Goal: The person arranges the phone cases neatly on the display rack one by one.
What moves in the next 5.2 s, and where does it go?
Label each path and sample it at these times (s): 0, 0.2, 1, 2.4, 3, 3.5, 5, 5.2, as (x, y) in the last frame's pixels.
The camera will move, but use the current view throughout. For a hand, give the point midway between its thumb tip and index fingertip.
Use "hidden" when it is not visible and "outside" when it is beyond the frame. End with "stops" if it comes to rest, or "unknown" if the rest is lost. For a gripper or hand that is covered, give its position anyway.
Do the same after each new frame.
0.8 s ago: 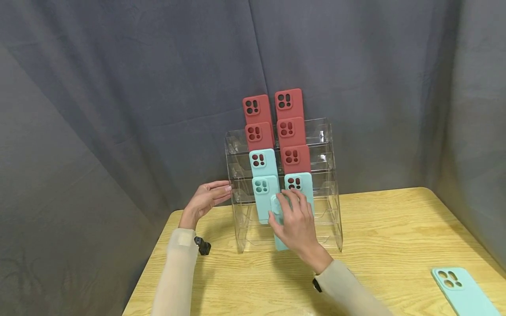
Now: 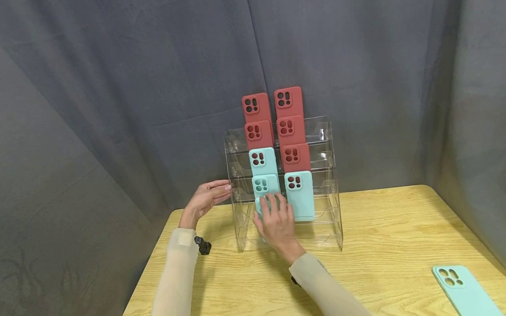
light blue phone case: (466, 293) (466, 293) (466, 293) (466, 293) (466, 295) (465, 293) (364, 246) (350, 241)
right hand: (260, 201) (259, 202) (263, 206) (403, 231) (423, 256) (426, 268) (344, 216) (332, 212)

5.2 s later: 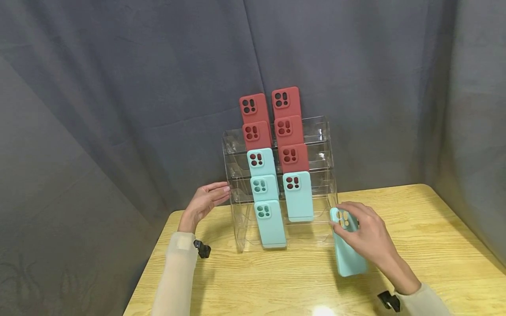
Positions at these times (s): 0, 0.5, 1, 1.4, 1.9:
light blue phone case: (349, 241) (318, 225) (302, 213) (301, 220) (302, 221)
right hand: (331, 212) (306, 200) (292, 194) (289, 201) (288, 202)

